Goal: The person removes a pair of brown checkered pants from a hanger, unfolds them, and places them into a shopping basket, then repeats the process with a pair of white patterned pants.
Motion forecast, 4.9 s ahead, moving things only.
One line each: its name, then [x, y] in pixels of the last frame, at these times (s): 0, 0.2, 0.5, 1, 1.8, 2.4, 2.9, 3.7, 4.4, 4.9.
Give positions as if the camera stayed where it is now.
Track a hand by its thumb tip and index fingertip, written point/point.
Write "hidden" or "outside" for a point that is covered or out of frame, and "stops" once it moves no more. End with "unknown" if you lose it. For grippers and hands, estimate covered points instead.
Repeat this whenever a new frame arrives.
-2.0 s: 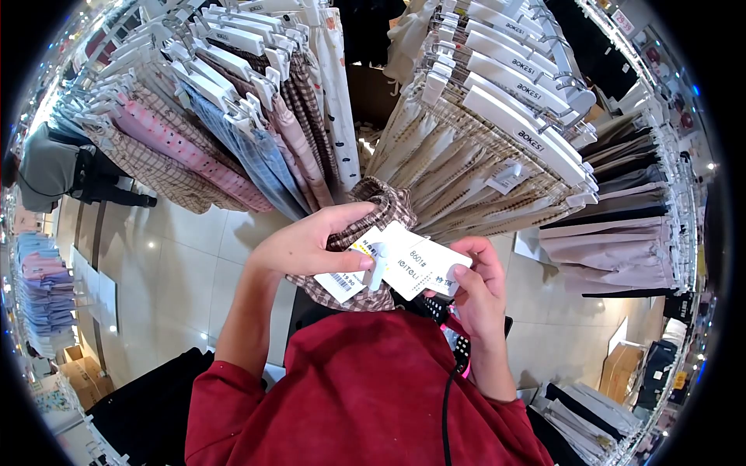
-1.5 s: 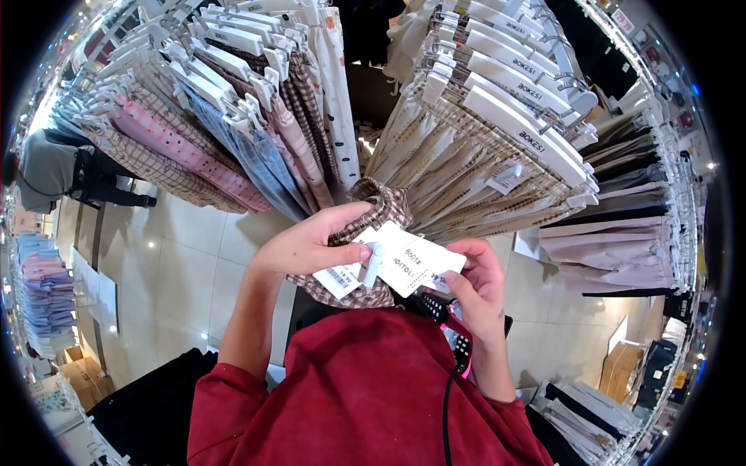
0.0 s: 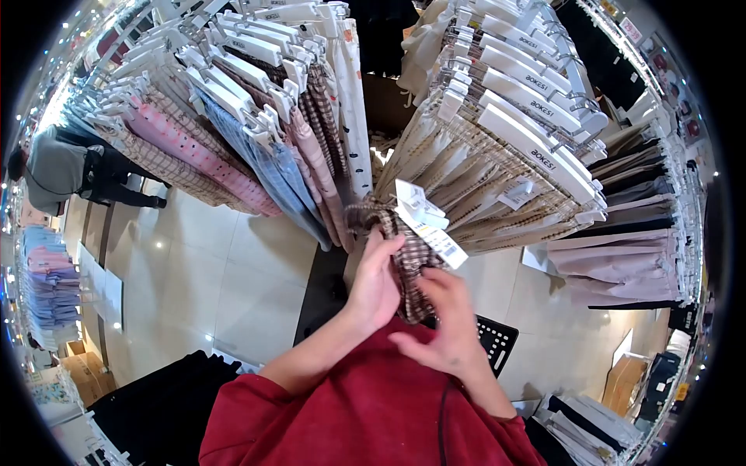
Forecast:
brown checkered pants: [406, 256] [410, 241] [443, 281] [464, 266] [445, 272] [540, 335] [510, 316] [531, 348] [538, 394] [560, 448]
left hand: [396, 237]/[404, 216] [395, 240]/[421, 226] [406, 278]/[403, 223] [401, 239]/[395, 210] [398, 224]/[415, 224] [405, 362]/[419, 351] [514, 272]/[511, 262] [477, 301]/[470, 319] [463, 348]/[466, 355] [497, 359]/[498, 356]
right hand: [401, 333]/[421, 281] [422, 303]/[422, 274] [504, 301]/[516, 269] [550, 254]/[557, 236] [517, 282]/[522, 243] [648, 317]/[655, 310] [482, 335]/[480, 301] [521, 343]/[514, 334] [469, 387]/[489, 384] [488, 422]/[490, 419]

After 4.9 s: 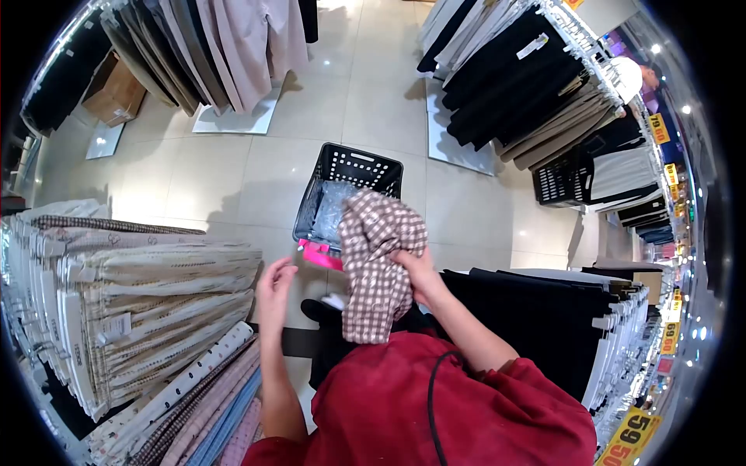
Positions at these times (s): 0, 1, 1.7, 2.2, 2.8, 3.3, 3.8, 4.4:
brown checkered pants: [375, 262] [343, 196] [301, 229] hidden hidden hidden hidden hidden
black shopping basket with pink handle: [347, 192] [346, 204] [340, 216] [327, 233] [327, 233] [327, 233] hidden hidden
blue checkered pants on hanger: [227, 425] [227, 425] [227, 425] [227, 425] [227, 425] [227, 425] [269, 462] outside
pale pink patterned pants on hanger: [210, 410] [210, 410] [210, 410] [210, 410] [210, 410] [198, 425] [214, 443] [174, 431]
left hand: [290, 272]/[293, 261] [370, 270]/[364, 274] [343, 279]/[336, 270] [318, 355]/[311, 349] [298, 447]/[284, 447] [230, 462]/outside [240, 459]/[237, 465] outside
right hand: [393, 254]/[396, 236] [347, 215]/[350, 211] [367, 201]/[363, 198] [315, 264]/[307, 259] [296, 315]/[275, 295] [209, 461]/[188, 456] [202, 455]/[203, 457] [137, 415]/[140, 417]

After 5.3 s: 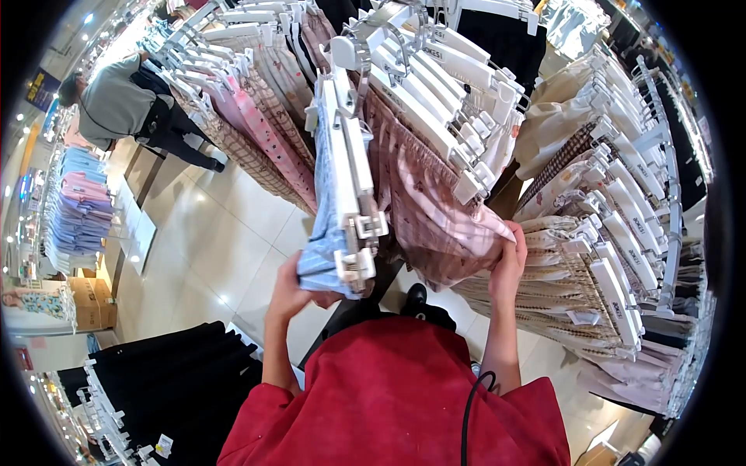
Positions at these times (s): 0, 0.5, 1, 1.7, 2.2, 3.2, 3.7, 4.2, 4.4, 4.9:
white patterned pants: hidden hidden hidden [464, 194] [464, 194] [464, 194] [474, 182] [493, 175] [499, 178] [501, 174]
blue checkered pants on hanger: [323, 233] [384, 222] [353, 229] [335, 240] [334, 250] [319, 252] [326, 248] stops
pale pink patterned pants on hanger: [437, 210] [452, 187] [452, 187] [402, 227] [368, 230] [383, 234] [381, 234] [382, 230] stops
white clip hanger: hidden hidden hidden [478, 80] [478, 80] [450, 85] [453, 74] [458, 65] stops
left hand: [327, 282]/[322, 261] [395, 296]/[388, 285] [359, 281]/[357, 257] [366, 247]/[347, 223] [373, 242]/[370, 227] [342, 237]/[326, 215] [351, 245]/[320, 216] stops
right hand: [508, 234]/[501, 225] [459, 278]/[467, 260] [385, 306]/[389, 289] [462, 231]/[466, 202] [392, 249]/[394, 214] [458, 159]/[468, 136] [478, 131]/[485, 108] [510, 97]/[512, 97] [516, 91]/[514, 94] [513, 94]/[508, 100]

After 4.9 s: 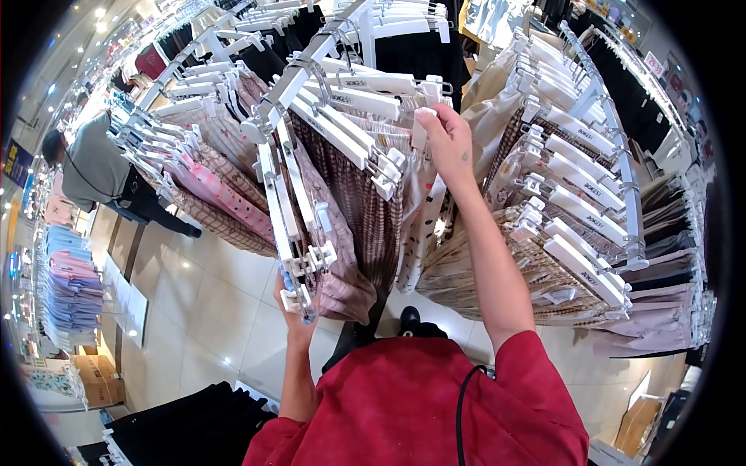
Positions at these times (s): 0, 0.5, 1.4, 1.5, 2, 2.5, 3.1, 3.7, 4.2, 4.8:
white patterned pants: [415, 192] [407, 197] [404, 204] [404, 198] [406, 251] [407, 250] [409, 243] [406, 242] [411, 251] [409, 268]
blue checkered pants on hanger: [298, 289] [299, 288] [320, 241] stops
pale pink patterned pants on hanger: [343, 262] [343, 264] [380, 260] stops
white clip hanger: [367, 103] [362, 107] [361, 108] [360, 103] [385, 97] [387, 90] [379, 101] [366, 132] [382, 95] [371, 126]
left hand: [319, 287]/[285, 268] [322, 291]/[290, 270] [406, 220]/[411, 227] [407, 236]/[411, 244] [428, 272]/[423, 278] [439, 301]/[430, 303] [441, 307]/[431, 306] [436, 302]/[427, 304] [439, 310]/[429, 309] [415, 306]/[420, 309]
right hand: [421, 112]/[421, 119] [414, 118]/[417, 126] [408, 117]/[414, 126] [408, 114]/[415, 124] [385, 210]/[384, 186] [361, 162]/[360, 143] [358, 146]/[355, 123] [347, 140]/[364, 131] [341, 133]/[345, 135] [434, 260]/[442, 255]

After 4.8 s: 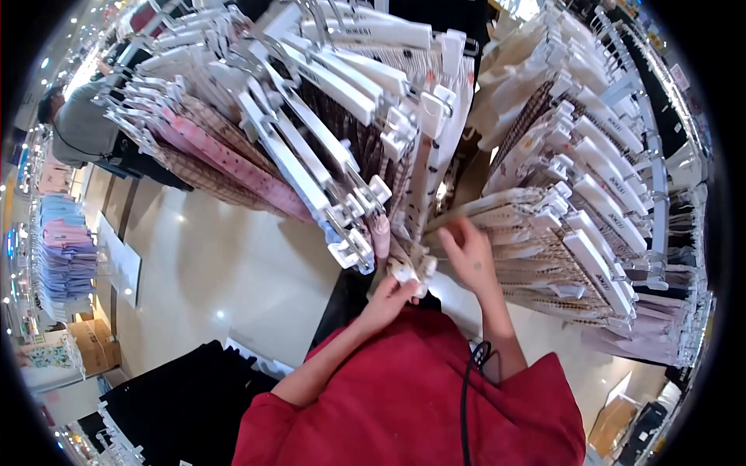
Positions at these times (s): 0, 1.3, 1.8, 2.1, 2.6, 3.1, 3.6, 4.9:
white patterned pants: [410, 239] [486, 398] [516, 426] [538, 453] [554, 438] [563, 446] outside [538, 382]
left hand: [413, 281]/[418, 285] [447, 341]/[453, 329] [539, 394]/[556, 363] outside [629, 384]/[639, 352] [645, 386]/[670, 353] outside/[622, 436] unknown
right hand: [439, 234]/[447, 228] [568, 451]/[581, 433] [606, 465]/[615, 450] unknown

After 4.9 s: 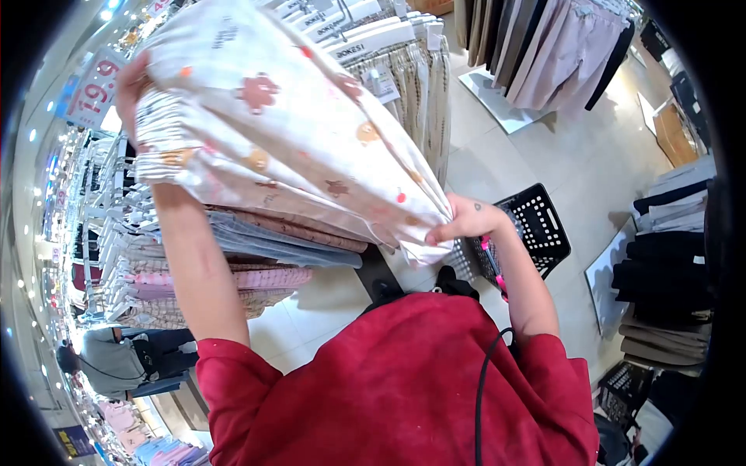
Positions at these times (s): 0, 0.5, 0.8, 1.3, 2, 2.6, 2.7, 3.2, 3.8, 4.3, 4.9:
white patterned pants: [291, 134] [387, 162] [433, 176] [448, 190] [455, 188] [427, 208] [400, 216] [378, 185] [364, 205] [395, 184] [451, 158]
left hand: [136, 57]/[162, 41] [138, 86]/[164, 74] [170, 82]/[192, 72] [173, 92]/[193, 83] [231, 83]/[250, 81] [264, 146]/[264, 132] [307, 165]/[301, 155] [417, 161]/[387, 171] [354, 221]/[357, 139] [367, 238]/[372, 199] [362, 248]/[360, 237]
right hand: [429, 238]/[422, 227] [545, 264]/[540, 255] [573, 279]/[569, 267] [586, 278]/[584, 268] [578, 262]/[571, 255] [570, 257]/[556, 258] [555, 265]/[549, 274] [419, 261]/[429, 142] [353, 165]/[357, 155] [466, 33]/[450, 32] unknown

